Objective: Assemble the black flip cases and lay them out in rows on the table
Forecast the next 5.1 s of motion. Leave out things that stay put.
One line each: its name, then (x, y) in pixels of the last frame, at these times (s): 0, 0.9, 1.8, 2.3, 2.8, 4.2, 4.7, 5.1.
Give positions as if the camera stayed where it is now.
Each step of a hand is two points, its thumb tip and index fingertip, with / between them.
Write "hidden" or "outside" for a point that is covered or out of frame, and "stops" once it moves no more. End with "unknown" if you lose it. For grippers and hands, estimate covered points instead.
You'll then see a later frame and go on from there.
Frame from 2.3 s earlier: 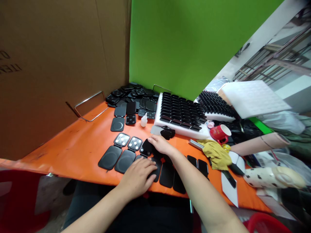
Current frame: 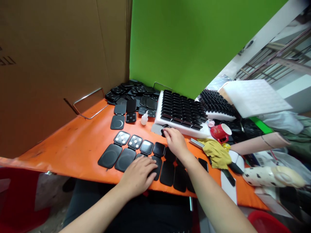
black square cover plate: hidden (168, 132) (167, 132) (137, 142) stops
black square cover plate: hidden hidden hidden hidden hidden (166, 132) (165, 133) (125, 138)
left hand: (155, 173)/(160, 167) (132, 164)/(137, 157) (132, 162)/(135, 156) (132, 161)/(137, 156) (130, 162)/(136, 157) stops
right hand: (166, 132)/(162, 130) (169, 138)/(169, 134) (171, 136)/(169, 134) (140, 136)/(139, 139) (137, 136)/(137, 140) (168, 138)/(168, 130) (166, 134)/(165, 136) (126, 131)/(126, 135)

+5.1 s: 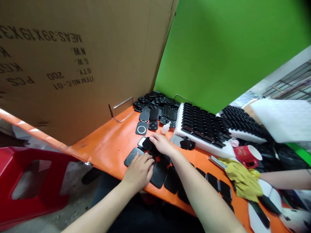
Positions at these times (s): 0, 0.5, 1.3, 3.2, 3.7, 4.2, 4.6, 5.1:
yellow cloth: (244, 181) (244, 181) (244, 181) (297, 211) (213, 196) (243, 216) (230, 210) (212, 190)
right hand: (151, 138)/(150, 141) (146, 136)/(147, 141) (146, 138)/(146, 139) outside (211, 204)/(215, 189) (253, 207)/(260, 197) (234, 200)/(237, 189) (200, 186)/(202, 173)

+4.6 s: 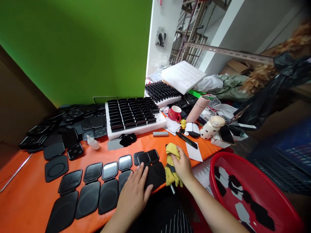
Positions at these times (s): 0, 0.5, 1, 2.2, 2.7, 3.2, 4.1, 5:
yellow cloth: (173, 165) (157, 163) (164, 161) (168, 153) (175, 152) (180, 152) (165, 146) (162, 155)
left hand: (150, 184)/(148, 167) (152, 186)/(145, 170) (153, 187)/(150, 167) (149, 185)/(151, 169) (150, 182)/(150, 167) (150, 184)/(149, 167) (153, 181)/(152, 164) (152, 178)/(149, 163)
right hand: (173, 156)/(172, 146) (148, 169)/(146, 157) (162, 157)/(157, 146) (157, 161)/(150, 150) (157, 159)/(151, 155) (160, 156)/(157, 155) (162, 152)/(159, 145) (153, 159)/(154, 160)

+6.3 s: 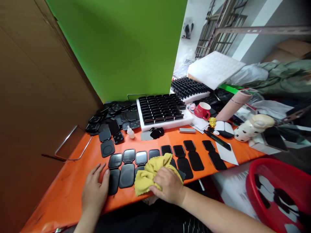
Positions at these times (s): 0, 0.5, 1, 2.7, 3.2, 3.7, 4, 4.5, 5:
yellow cloth: (154, 173) (121, 182) (107, 185) (162, 157) (179, 153) (206, 141) (213, 121) (204, 126) (204, 126)
black flip case: (214, 155) (214, 155) (214, 155) (214, 155) (214, 155) (214, 155) (214, 155) (214, 158) (178, 181)
left hand: (109, 170)/(106, 164) (94, 174)/(94, 167) (78, 182)/(80, 172) unknown
right hand: (153, 186)/(157, 184) (120, 201)/(121, 188) (102, 214)/(104, 199) (163, 160)/(162, 148) (182, 154)/(178, 145) (206, 136)/(204, 130) (214, 120)/(214, 112) (226, 172)/(213, 158) (189, 203)/(179, 187)

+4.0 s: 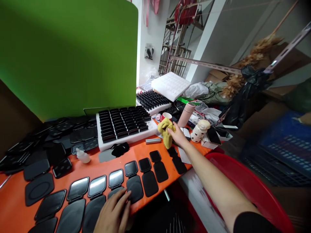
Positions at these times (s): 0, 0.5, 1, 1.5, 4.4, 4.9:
black flip case: (177, 161) (177, 165) (136, 206) (135, 219) (146, 120) hidden
black flip case: (159, 167) (159, 167) (159, 167) (159, 167) hidden (150, 147)
left hand: (129, 206)/(130, 193) (130, 206)/(132, 194) (131, 192)/(135, 182) (138, 223)/(140, 202) unknown
right hand: (171, 129)/(171, 123) (187, 176)/(175, 165) (145, 229)/(132, 214) (137, 215)/(135, 209) (146, 121)/(145, 119) (151, 135)/(149, 136)

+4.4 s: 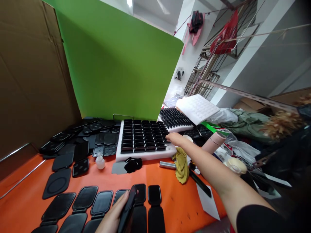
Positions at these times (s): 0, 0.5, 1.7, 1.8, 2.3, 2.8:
black flip case: (155, 210) (155, 210) (164, 213) (164, 205) (175, 213) (181, 183)
right hand: (166, 140)/(165, 138) (172, 161)/(168, 162) (178, 212)/(174, 203) (180, 218)/(174, 205) (178, 199)/(166, 188) (177, 183)/(177, 181)

